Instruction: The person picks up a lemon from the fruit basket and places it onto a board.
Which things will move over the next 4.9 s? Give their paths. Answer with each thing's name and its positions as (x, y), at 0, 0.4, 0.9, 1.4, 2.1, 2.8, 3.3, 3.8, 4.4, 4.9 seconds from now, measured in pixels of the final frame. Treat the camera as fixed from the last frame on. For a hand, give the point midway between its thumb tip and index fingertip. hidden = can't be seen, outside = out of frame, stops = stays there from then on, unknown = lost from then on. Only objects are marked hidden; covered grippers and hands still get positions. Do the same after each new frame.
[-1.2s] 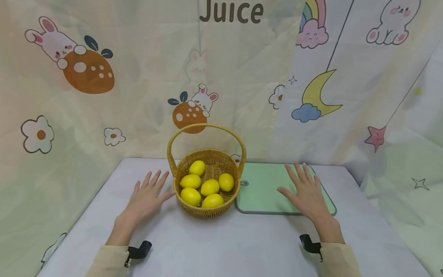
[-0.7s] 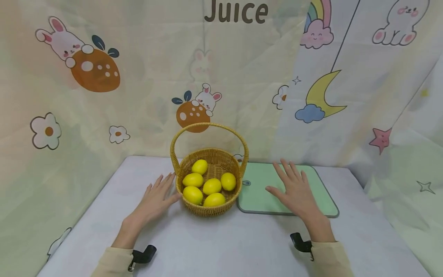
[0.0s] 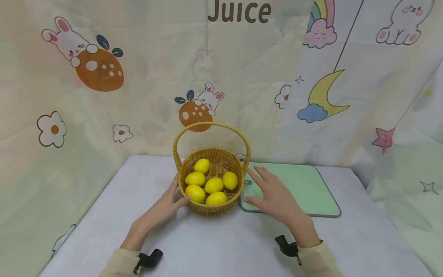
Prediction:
yellow lemon: (216, 199) (216, 199) (216, 199) (214, 200) (213, 199) (218, 188) (234, 176) (255, 161) (269, 157) (261, 162)
right hand: (247, 185) (228, 190) (217, 189) (210, 195) (214, 200) (217, 190) (232, 177) (254, 162) (269, 155) (261, 161)

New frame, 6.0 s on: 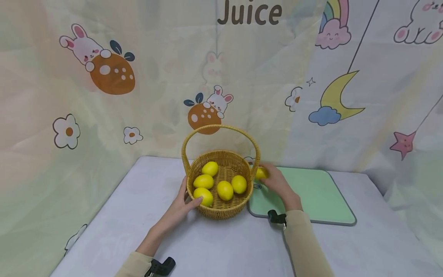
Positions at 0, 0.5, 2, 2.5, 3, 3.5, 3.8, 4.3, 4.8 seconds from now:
yellow lemon: (225, 191) (225, 191) (225, 191) (222, 189) (220, 191) (220, 193) (221, 189) (230, 183) (250, 173)
right hand: (261, 172) (266, 165) (235, 169) (216, 186) (218, 191) (219, 194) (220, 191) (229, 185) (248, 175)

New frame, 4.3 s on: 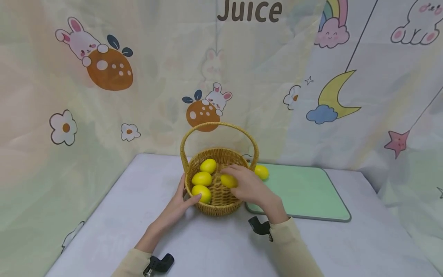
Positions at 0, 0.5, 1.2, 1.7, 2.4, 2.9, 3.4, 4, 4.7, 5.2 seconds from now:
yellow lemon: (229, 180) (249, 170) (271, 165) (276, 165) (277, 172) stops
right hand: (228, 183) (247, 172) (270, 166) (277, 165) (279, 172) (278, 173) (277, 165) (273, 157) (241, 170) (226, 178)

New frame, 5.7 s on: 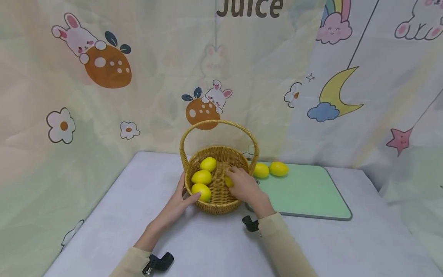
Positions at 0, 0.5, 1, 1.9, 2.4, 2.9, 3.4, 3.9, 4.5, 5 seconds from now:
yellow lemon: (230, 181) (228, 183) (227, 187) (240, 175) (261, 170) (266, 174) (259, 183) (258, 185) (262, 196) (262, 196)
right hand: (228, 180) (227, 183) (226, 186) (238, 177) (258, 171) (267, 175) (261, 183) (259, 183) (264, 177) (260, 174)

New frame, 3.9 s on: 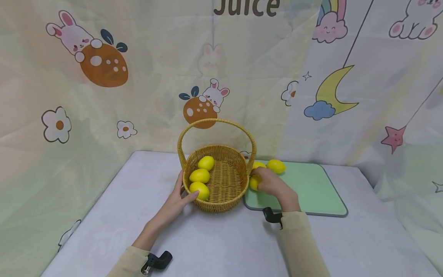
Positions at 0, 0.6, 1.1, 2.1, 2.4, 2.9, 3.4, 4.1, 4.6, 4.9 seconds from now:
yellow lemon: (255, 182) (260, 194) stops
yellow lemon: (199, 191) (199, 191) (199, 191) (199, 191) (199, 191) (205, 193) (208, 193) (226, 179) (254, 170) (261, 171)
right hand: (257, 182) (261, 175) (258, 172) (207, 190) (201, 194) (204, 197) (208, 195) (226, 181) (252, 173) (260, 172)

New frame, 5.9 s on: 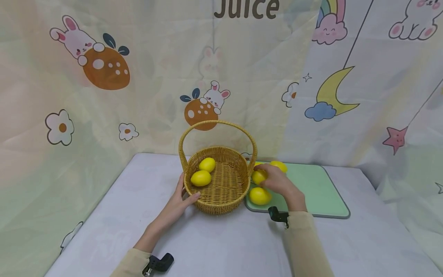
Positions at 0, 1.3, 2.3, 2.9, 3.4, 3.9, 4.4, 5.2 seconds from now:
yellow lemon: (201, 178) (201, 178) (201, 178) (200, 186) (201, 191) (210, 188) (231, 184) (270, 172)
right hand: (260, 178) (257, 172) (212, 181) (201, 185) (201, 191) (210, 189) (230, 185) (270, 173)

